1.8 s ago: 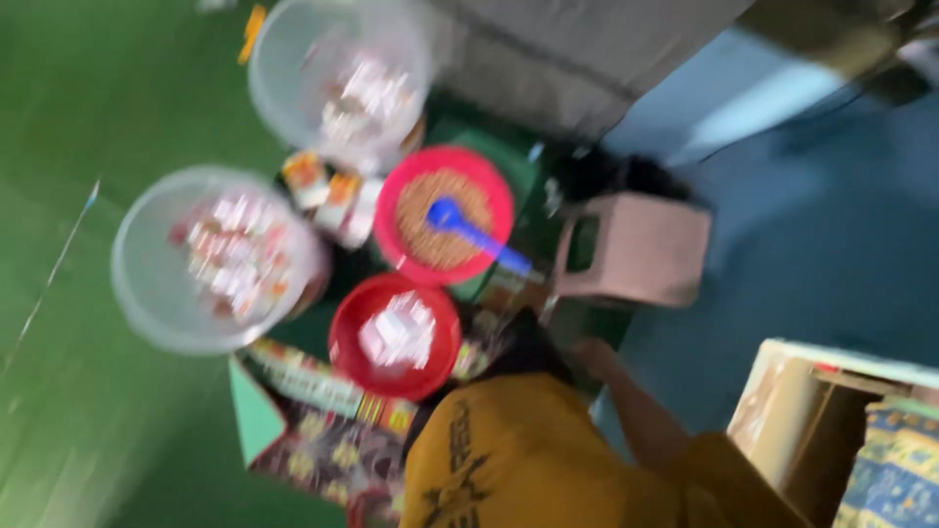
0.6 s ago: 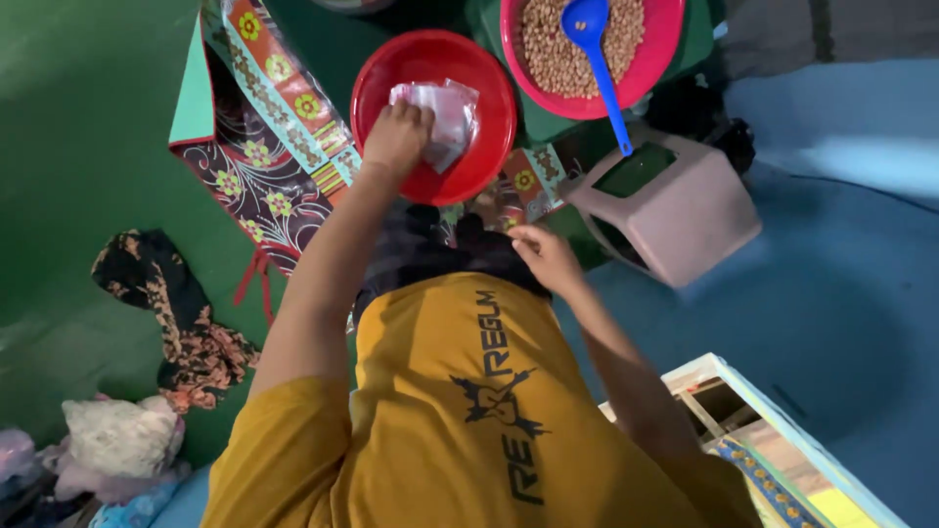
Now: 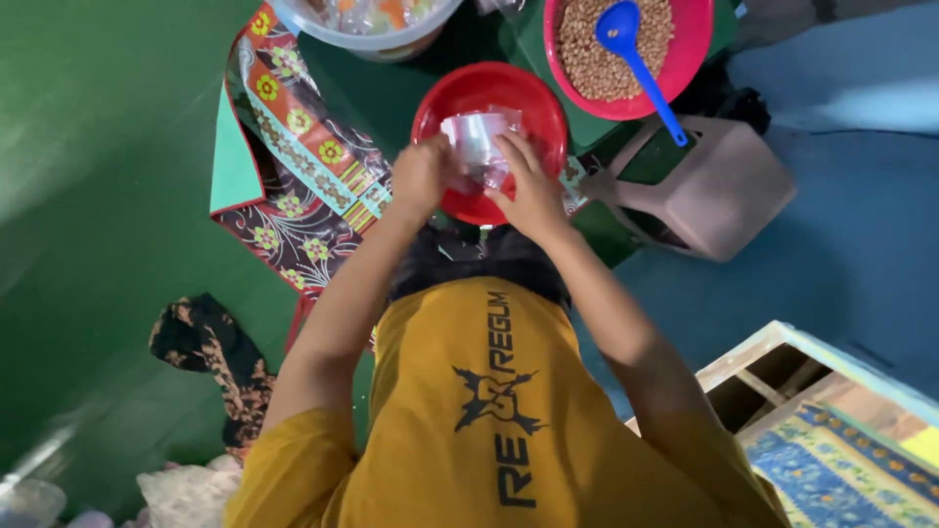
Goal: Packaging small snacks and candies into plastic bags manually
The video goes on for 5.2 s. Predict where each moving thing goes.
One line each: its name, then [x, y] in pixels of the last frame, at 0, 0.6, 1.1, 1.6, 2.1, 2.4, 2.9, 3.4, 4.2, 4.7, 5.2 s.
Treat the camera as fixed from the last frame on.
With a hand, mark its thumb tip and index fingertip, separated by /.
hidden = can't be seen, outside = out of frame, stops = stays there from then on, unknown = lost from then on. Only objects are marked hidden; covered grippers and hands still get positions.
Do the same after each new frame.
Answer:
blue plastic scoop: [637, 65] [637, 65] [637, 65] [637, 65] [637, 65] [637, 65] [630, 34] [643, 53] [563, 151] [638, 92] [633, 73]
small clear plastic bag: [469, 164] [488, 172] [505, 186] [466, 191] [497, 202] [517, 173] [476, 185] [472, 153] [504, 128] [490, 149] [496, 174]
left hand: [453, 166]/[452, 165] [461, 166]/[467, 169] [511, 194]/[506, 196] [460, 200]/[456, 202] [494, 248]/[507, 217] [518, 195]/[522, 195] [473, 205]/[481, 197] [468, 154]/[464, 153] [502, 118]/[496, 121] [501, 140]/[495, 142] [485, 200]/[497, 194]
right hand: [487, 192]/[493, 136] [517, 164]/[513, 163] [509, 190]/[517, 186] [472, 196]/[477, 202] [522, 226]/[522, 231] [605, 154]/[619, 147] [653, 53]/[659, 36] [683, 90]/[680, 73] [585, 219]/[579, 206] [661, 139]/[665, 120] [514, 188]/[526, 148]

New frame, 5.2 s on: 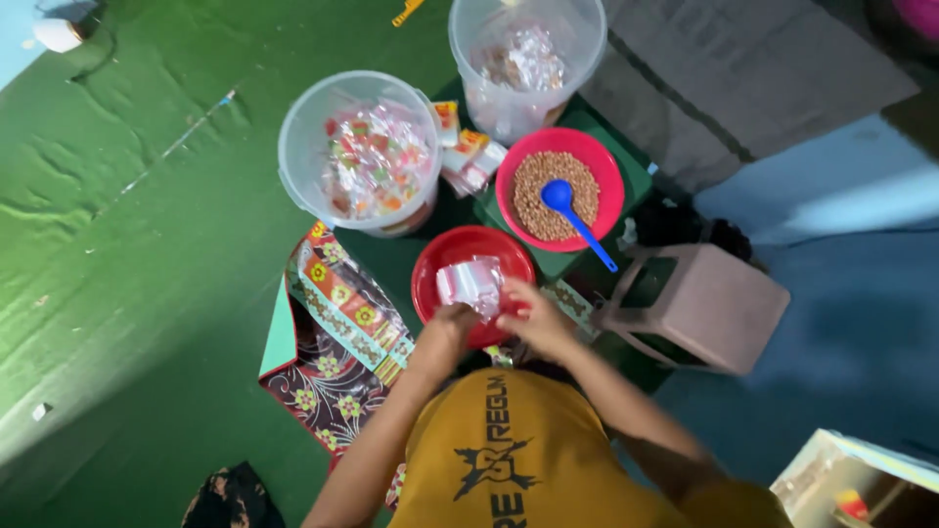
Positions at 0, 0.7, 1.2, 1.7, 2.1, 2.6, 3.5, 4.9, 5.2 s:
small clear plastic bag: [480, 305] [488, 317] [532, 331] [521, 121] hidden hidden hidden hidden hidden
small clear plastic bag: hidden hidden hidden hidden hidden hidden [463, 317] [484, 345] [490, 323]
left hand: [473, 327]/[482, 321] [489, 326]/[490, 322] [534, 327]/[531, 328] [532, 129]/[525, 113] [464, 310]/[468, 291] [460, 300]/[460, 289] [450, 333]/[449, 330] [464, 363]/[478, 351] [497, 323]/[496, 319]
right hand: [497, 315]/[503, 283] [491, 323]/[490, 317] [539, 324]/[536, 323] [545, 322]/[541, 320] [515, 346]/[514, 341] [530, 341]/[528, 332] [477, 304]/[483, 286] [496, 346]/[499, 350] [572, 272]/[596, 268]

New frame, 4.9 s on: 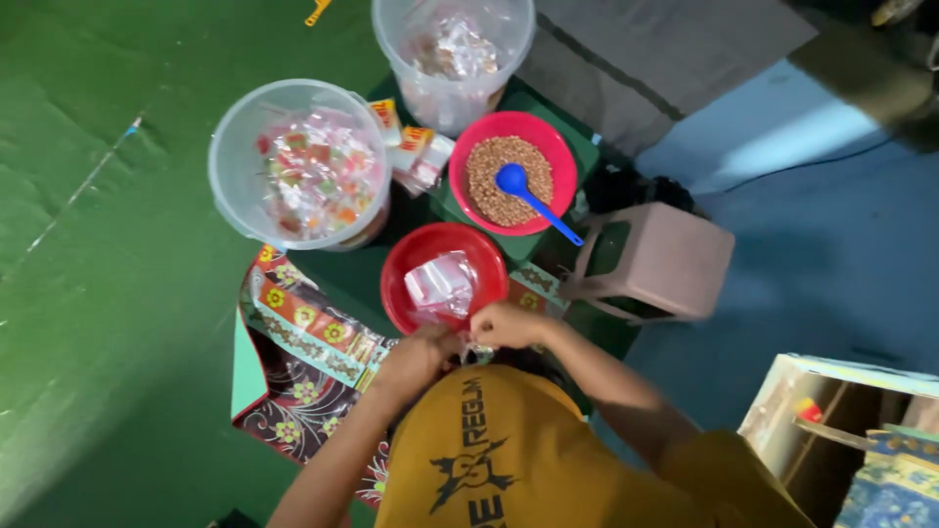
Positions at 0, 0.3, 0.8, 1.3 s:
blue plastic scoop: [534, 201] [534, 201] [520, 185] [518, 190]
small clear plastic bag: [467, 342] [468, 319] [446, 312] [434, 319]
left hand: [450, 364]/[461, 348] [475, 317]/[473, 313] [464, 329]/[461, 328] [443, 333]/[441, 330]
right hand: [478, 340]/[482, 343] [538, 252]/[559, 244] [543, 201]/[546, 189] [550, 207]/[547, 196]

